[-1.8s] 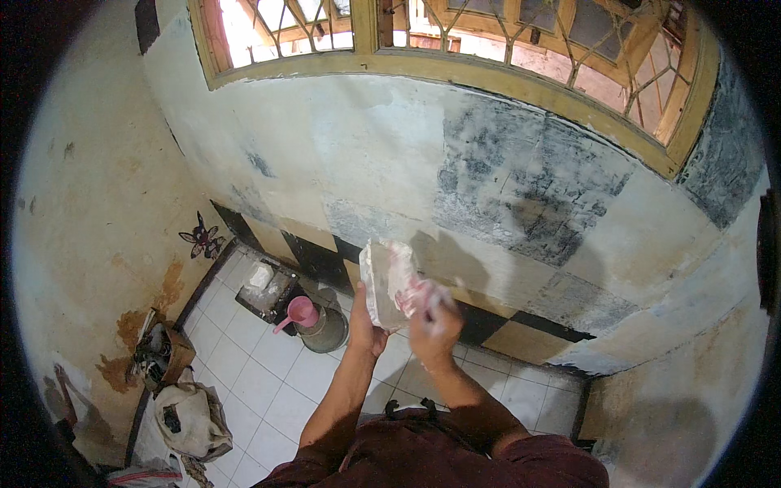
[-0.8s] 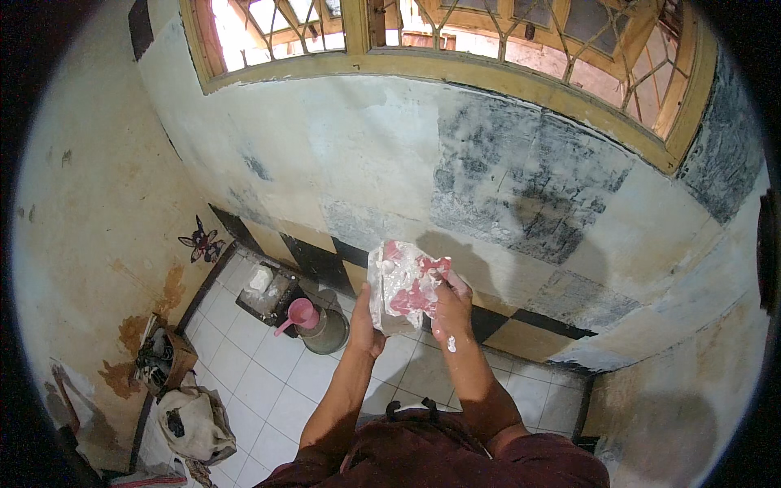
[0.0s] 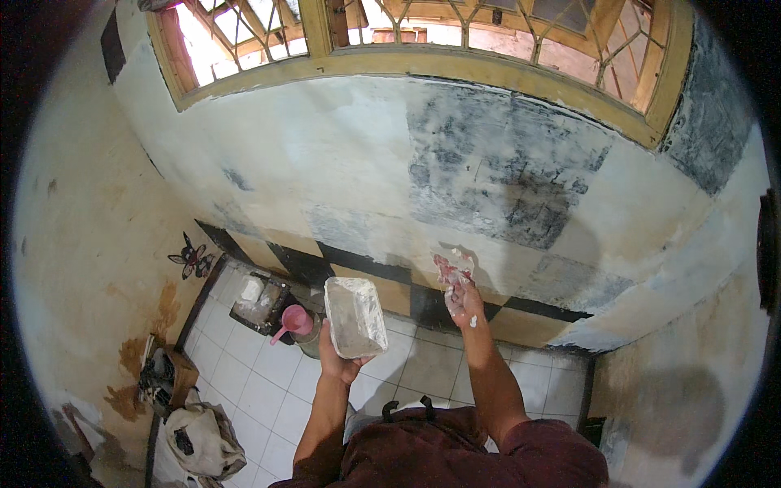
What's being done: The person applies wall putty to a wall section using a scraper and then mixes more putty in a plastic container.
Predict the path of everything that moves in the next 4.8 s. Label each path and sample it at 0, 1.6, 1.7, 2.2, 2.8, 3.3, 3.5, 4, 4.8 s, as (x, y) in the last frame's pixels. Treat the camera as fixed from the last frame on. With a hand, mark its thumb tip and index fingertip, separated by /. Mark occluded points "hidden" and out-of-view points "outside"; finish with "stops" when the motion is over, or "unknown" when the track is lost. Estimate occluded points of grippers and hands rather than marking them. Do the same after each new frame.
rectangular plastic putty container: (355, 317) (355, 318) (351, 321) (347, 323) (352, 309) (351, 324) (346, 325) (324, 332) (328, 347)
red plastic putty scraper: (456, 270) (479, 204) (476, 201) (474, 250) (453, 193) (455, 259) (456, 238) (420, 226) (429, 212)
left hand: (325, 319)/(354, 309) (323, 318)/(354, 312) (321, 319)/(352, 313) (318, 323)/(347, 315) (323, 308)/(353, 300) (318, 323)/(349, 316) (315, 325)/(345, 317) (298, 333)/(326, 323) (300, 351)/(328, 340)
right hand: (462, 277)/(461, 273) (476, 202)/(475, 207) (471, 199)/(472, 204) (481, 242)/(481, 244) (460, 196)/(456, 197) (445, 263)/(448, 260) (445, 236)/(444, 238) (428, 211)/(425, 215) (418, 236)/(412, 218)

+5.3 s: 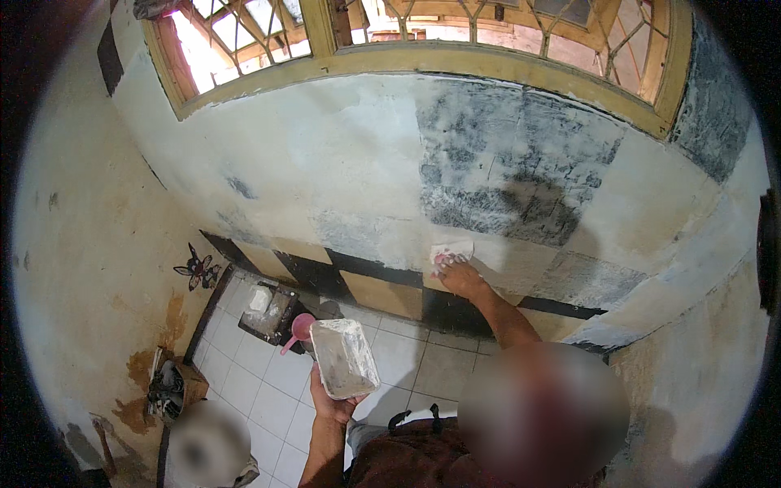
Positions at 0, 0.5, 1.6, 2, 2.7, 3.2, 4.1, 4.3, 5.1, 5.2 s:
rectangular plastic putty container: (344, 359) (341, 349) (343, 348) (369, 340) (354, 345) (354, 341) (341, 340) (345, 342) (354, 347) (359, 341)
red plastic putty scraper: (450, 254) (445, 248) (456, 272) (536, 254) (550, 211) (517, 247) (532, 241) (502, 229) (489, 215) (450, 216)
left hand: (315, 363)/(342, 352) (318, 353)/(344, 342) (316, 348)/(346, 337) (333, 339)/(366, 331) (323, 347)/(352, 337) (320, 343)/(350, 333) (313, 344)/(340, 333) (317, 346)/(347, 333) (321, 352)/(352, 340) (329, 347)/(358, 335)
right hand: (438, 277)/(432, 264) (443, 270)/(441, 259) (454, 275)/(459, 267) (540, 250)/(541, 250) (519, 224)/(520, 216) (504, 249)/(506, 250) (513, 249)/(518, 243) (485, 239)/(488, 232) (465, 223)/(469, 218) (438, 233)/(440, 229)

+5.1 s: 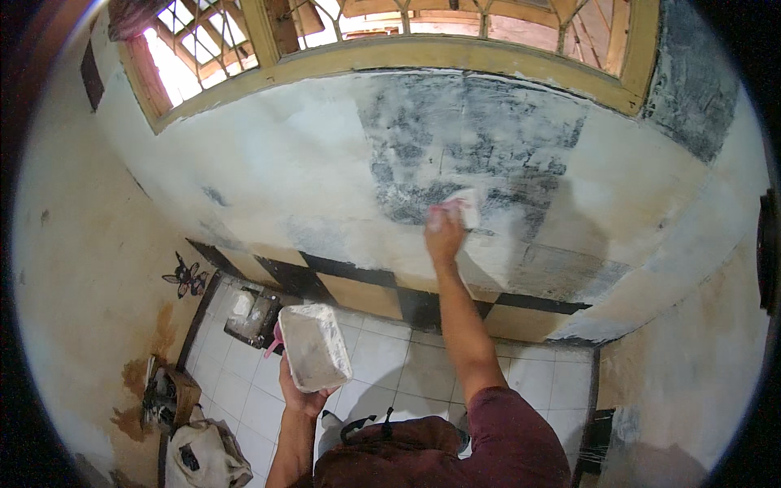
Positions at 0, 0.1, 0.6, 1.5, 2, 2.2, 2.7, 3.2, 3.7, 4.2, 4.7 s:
rectangular plastic putty container: (315, 348) (319, 343) (317, 346) (316, 344) (345, 322) (343, 319) (335, 312) (328, 308) (336, 301) (342, 295) (350, 302)
red plastic putty scraper: (455, 210) (414, 214) (524, 245) (406, 250) (433, 261) (387, 301) (366, 314) (363, 307) (369, 307) (355, 306) (362, 301)
left hand: (282, 353)/(313, 341) (289, 348)/(319, 336) (288, 352)/(319, 339) (289, 348)/(318, 334) (310, 327)/(344, 316) (314, 320)/(348, 310) (305, 312)/(333, 302) (297, 307)/(323, 297) (301, 299)/(330, 292) (309, 295)/(338, 289) (317, 301)/(350, 296)
right hand: (431, 219)/(434, 214) (402, 231)/(404, 227) (504, 249)/(507, 248) (403, 271)/(403, 265) (432, 285)/(428, 276) (406, 304)/(406, 299) (382, 316)/(378, 308) (380, 309)/(381, 302) (385, 310)/(386, 302) (370, 311)/(371, 304) (382, 301)/(379, 297)

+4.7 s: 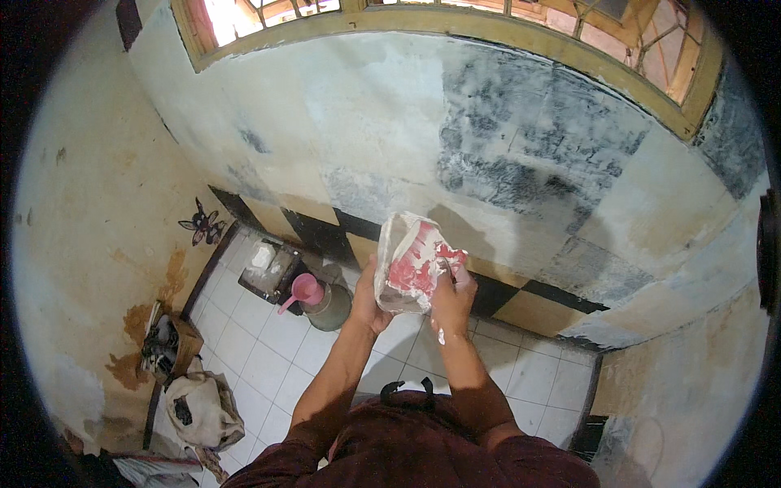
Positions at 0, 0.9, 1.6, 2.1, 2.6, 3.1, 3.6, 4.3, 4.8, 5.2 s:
rectangular plastic putty container: (405, 261) (408, 267) (377, 299) (348, 314) (375, 301) (353, 315) (351, 318) (327, 337) (329, 335) (330, 329)
red plastic putty scraper: (420, 261) (418, 268) (485, 260) (476, 229) (503, 220) (468, 248) (470, 216) (439, 232) (446, 217) (456, 200)
left hand: (372, 255)/(405, 255) (379, 257)/(407, 261) (352, 295)/(379, 293) (324, 313)/(353, 306) (339, 304)/(367, 297) (325, 316)/(353, 308) (322, 322)/(350, 314) (305, 338)/(331, 327) stops
right hand: (442, 263)/(437, 259) (435, 266)/(430, 263) (488, 262)/(487, 259) (476, 236)/(478, 233) (490, 213)/(490, 213) (466, 251)/(465, 251) (464, 218)/(465, 215) (441, 234)/(445, 231) (443, 219)/(444, 219) (445, 198)/(448, 199)

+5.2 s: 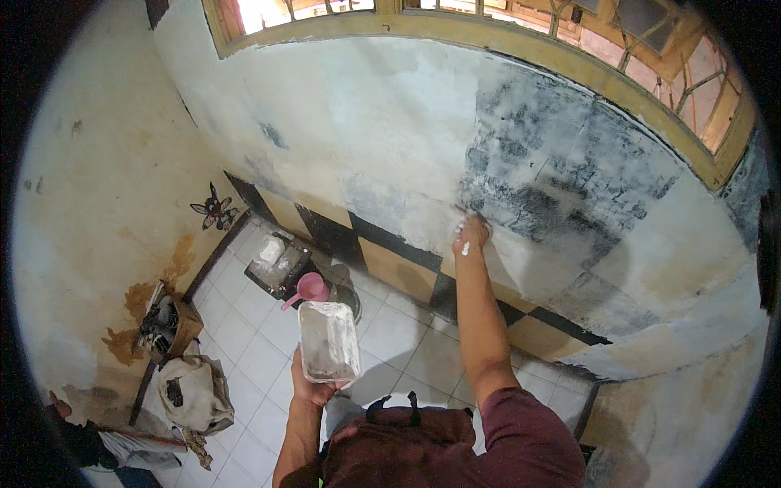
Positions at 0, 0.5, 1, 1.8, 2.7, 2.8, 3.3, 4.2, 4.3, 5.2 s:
rectangular plastic putty container: (328, 342) (331, 344) (330, 346) (373, 330) (399, 342) (403, 343) (415, 332) (394, 329) (390, 330) (389, 340)
red plastic putty scraper: (469, 218) (466, 240) (468, 266) (480, 252) (505, 274) (503, 274) (498, 248) (466, 263) (456, 235) (492, 280)
left hand: (301, 345)/(329, 336) (301, 349)/(330, 339) (303, 348)/(332, 339) (345, 325)/(377, 323) (373, 342)/(400, 336) (377, 344)/(403, 338) (392, 331)/(415, 325) (374, 329)/(389, 323) (373, 330)/(389, 324) (366, 339)/(386, 332)
right hand: (458, 216)/(461, 217) (460, 237)/(459, 238) (465, 267)/(464, 266) (480, 263)/(482, 258) (507, 290)/(508, 273) (506, 291)/(507, 274) (487, 277)/(490, 266) (457, 276)/(456, 263) (454, 267)/(454, 255) (486, 281)/(486, 268)

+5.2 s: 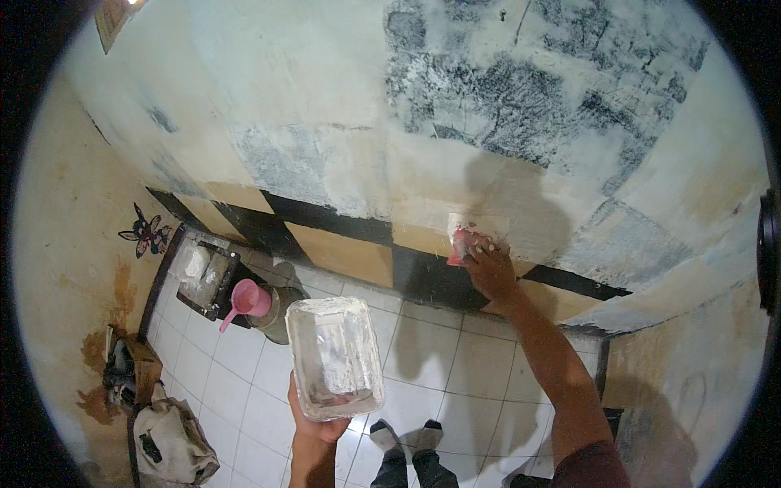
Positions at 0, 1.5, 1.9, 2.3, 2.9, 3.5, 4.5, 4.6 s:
rectangular plastic putty container: (334, 357) (379, 356) (360, 364) (374, 360) (381, 353) (378, 355) (396, 361) (393, 365)
red plastic putty scraper: (473, 237) (386, 135) (544, 235) (507, 164) (450, 115) (358, 179) (518, 221) (507, 243)
left hand: (298, 364)/(327, 347) (341, 368)/(372, 350) (329, 374)/(356, 354) (341, 366)/(361, 348) (360, 371)/(376, 346) (340, 368)/(366, 349) (367, 367)/(388, 352) (362, 369)/(384, 354)
right hand: (465, 241)/(461, 222) (394, 187)/(376, 164) (540, 253)/(526, 230) (516, 198)/(496, 176) (477, 154)/(461, 135) (380, 221)/(365, 201) (515, 249)/(515, 233) (510, 261)/(509, 246)

